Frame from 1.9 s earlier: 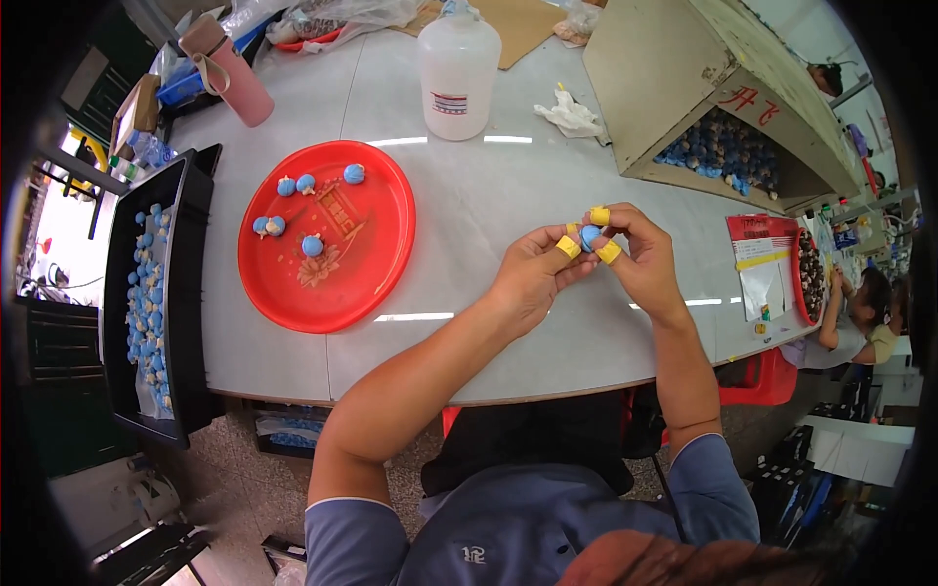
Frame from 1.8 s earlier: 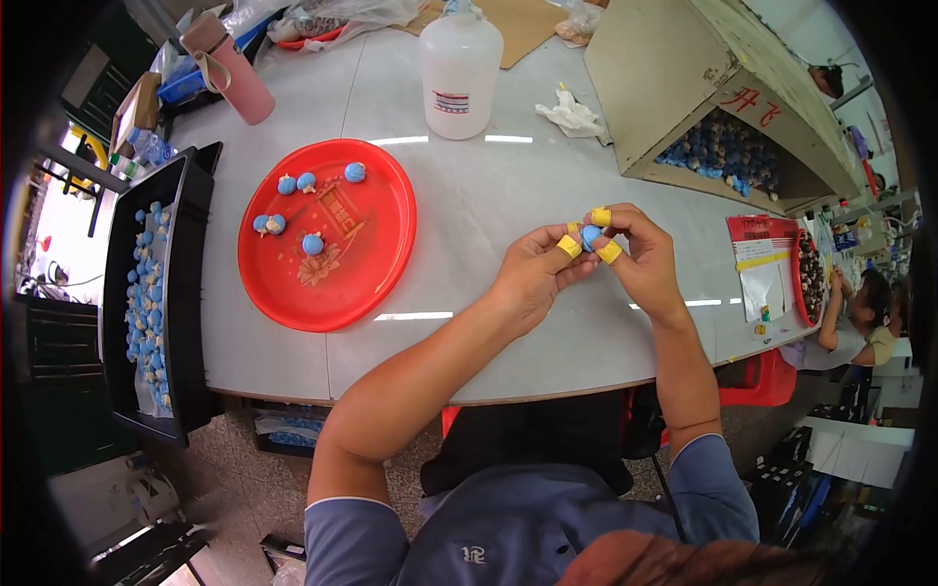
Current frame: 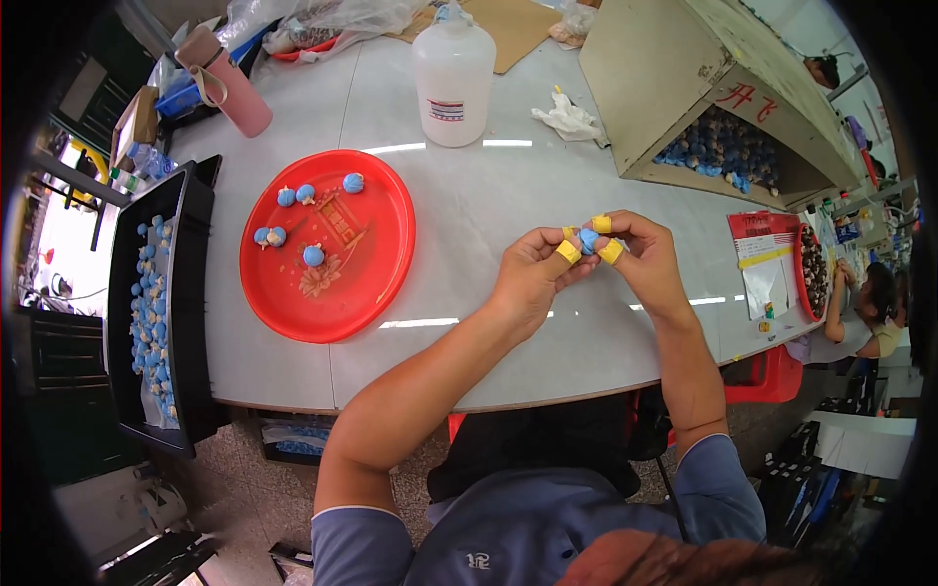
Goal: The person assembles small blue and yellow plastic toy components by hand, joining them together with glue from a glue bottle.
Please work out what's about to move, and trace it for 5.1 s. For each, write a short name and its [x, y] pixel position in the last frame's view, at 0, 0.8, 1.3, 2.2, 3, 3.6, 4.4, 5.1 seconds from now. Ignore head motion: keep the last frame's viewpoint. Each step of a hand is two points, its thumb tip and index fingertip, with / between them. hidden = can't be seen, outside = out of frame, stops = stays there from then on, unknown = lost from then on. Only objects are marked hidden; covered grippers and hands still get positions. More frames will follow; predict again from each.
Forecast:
small blue toy figure: [588, 240] [588, 245] [586, 244] [584, 243] [586, 245] [586, 242] [574, 256] [575, 261]
left hand: [579, 235]/[578, 236] [578, 237]/[579, 239] [577, 239]/[579, 239] [577, 239]/[578, 240] [576, 238]/[579, 237] [575, 232]/[584, 243] [561, 241]/[575, 253] [561, 252]/[572, 261]
right hand: [599, 241]/[595, 227] [599, 244]/[599, 235] [596, 244]/[600, 233] [596, 245]/[602, 236] [597, 244]/[603, 235] [599, 239]/[603, 232] [583, 232]/[568, 232] [584, 245]/[559, 230]

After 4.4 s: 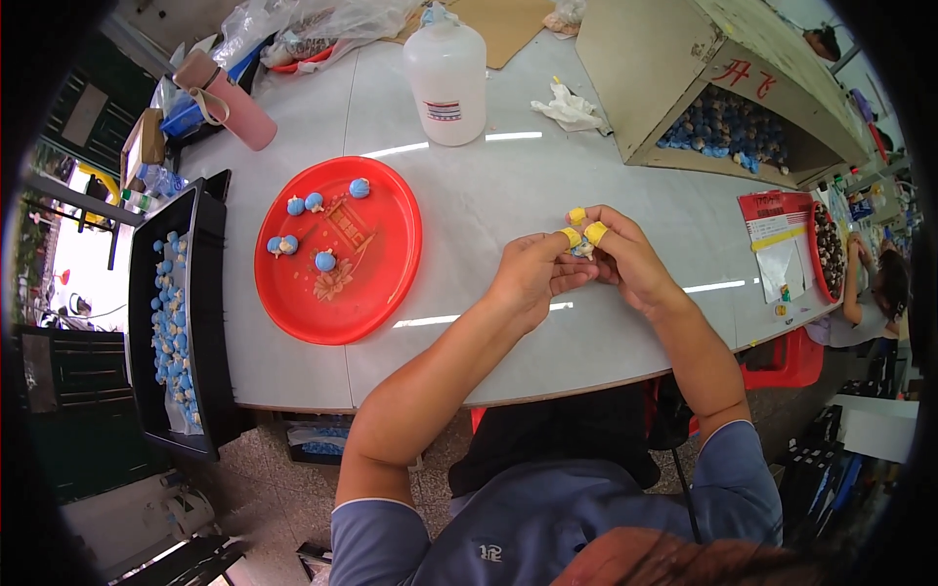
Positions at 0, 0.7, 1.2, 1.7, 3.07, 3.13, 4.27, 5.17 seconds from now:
small blue toy figure: [582, 248] [584, 253] [581, 253] [579, 252] [569, 227] stops
left hand: [568, 233]/[583, 244] [569, 244]/[581, 252] [570, 240]/[577, 252] [565, 241]/[576, 251] [560, 223]/[562, 222] [561, 224]/[563, 223] [564, 237]/[563, 220] [561, 229]/[560, 210]

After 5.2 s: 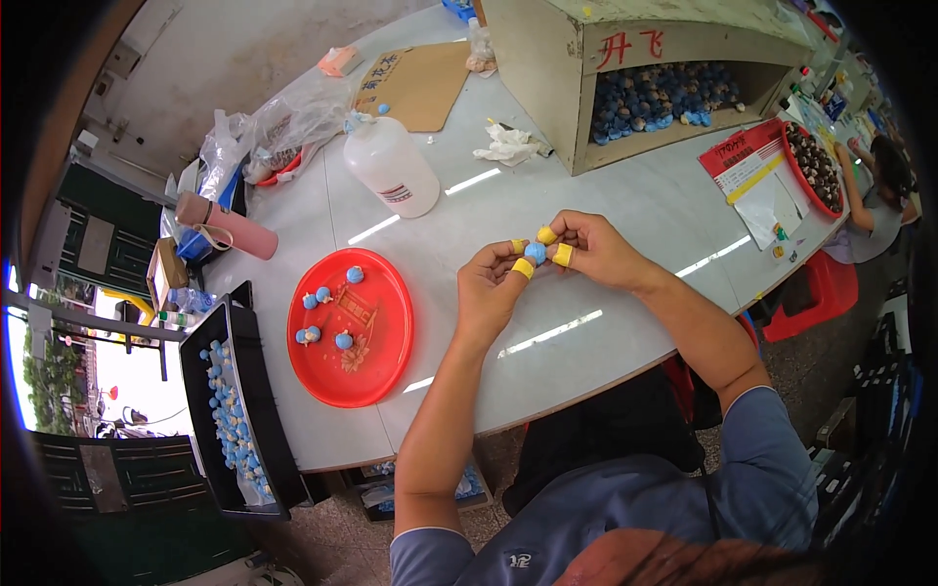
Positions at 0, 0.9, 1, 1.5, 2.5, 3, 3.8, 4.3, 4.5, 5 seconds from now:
small blue toy figure: [535, 253] [535, 249] [536, 249] [535, 250] [486, 238] [505, 238] [520, 249] [531, 260] [535, 263] [538, 263]
crumpled white tissue: [509, 145] [509, 145] [509, 145] [509, 145] [496, 153] [549, 184] [532, 233] [536, 197] [548, 192] [548, 192]
left hand: [528, 259]/[524, 242] [526, 254]/[526, 237] [525, 252]/[525, 236] [535, 264]/[531, 237] [500, 244]/[480, 230] [516, 248]/[498, 229] [527, 260]/[511, 239] [538, 273]/[528, 245] stops
right hand: [549, 251]/[546, 244] [548, 249]/[543, 239] [546, 250]/[542, 238] [543, 254]/[550, 244] [505, 161]/[501, 141] [549, 191]/[547, 177] [559, 249]/[549, 241] [559, 198]/[555, 185] [568, 232]/[559, 208] [566, 254]/[557, 244]

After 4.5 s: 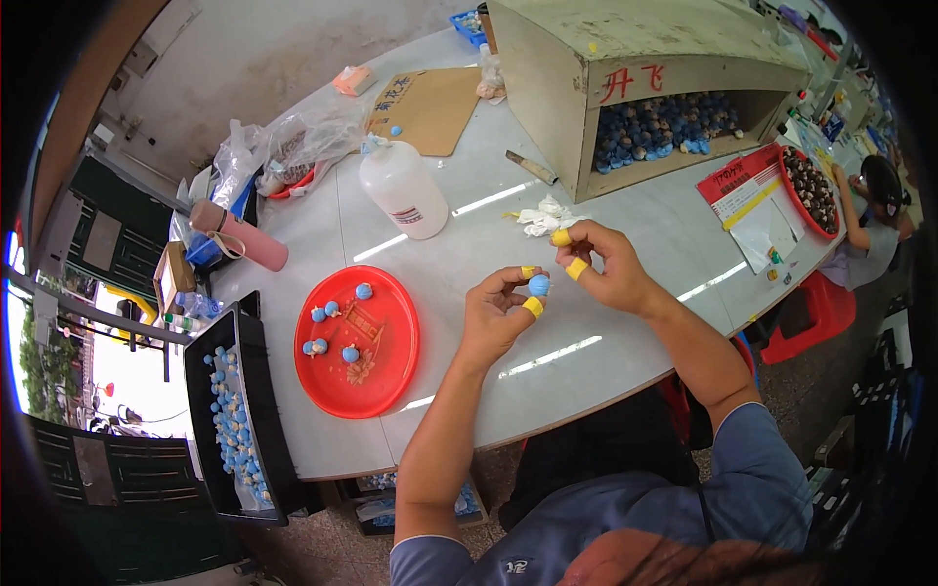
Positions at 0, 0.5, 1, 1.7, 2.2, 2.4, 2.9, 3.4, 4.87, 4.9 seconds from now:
right hand: [571, 256]/[562, 234] [568, 277]/[560, 268] [563, 281]/[554, 263] [564, 270]/[554, 245] [561, 289]/[543, 260] [562, 287]/[546, 261] [568, 271]/[556, 256] [565, 280]/[553, 273] [568, 273]/[567, 268] [568, 273]/[568, 268]

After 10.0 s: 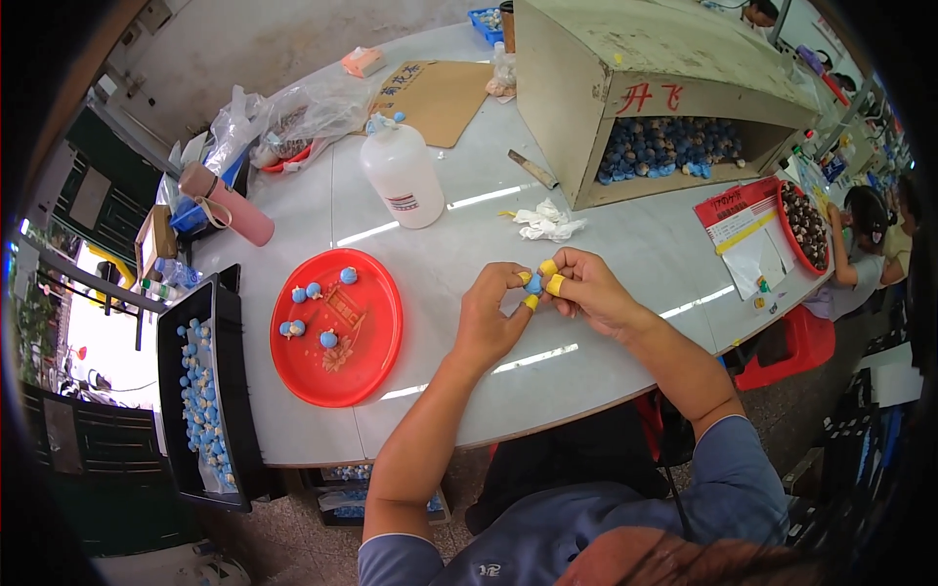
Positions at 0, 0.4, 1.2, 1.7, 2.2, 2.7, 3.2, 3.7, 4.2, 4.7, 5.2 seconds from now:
right hand: [548, 279]/[545, 275] [548, 282]/[545, 276] [548, 283]/[545, 275] [549, 281]/[544, 272] [552, 285]/[547, 261] [550, 283]/[549, 264] [568, 282]/[560, 278] [569, 267]/[572, 266] [564, 299]/[561, 297] [557, 290]/[560, 286] [568, 269]/[570, 267]

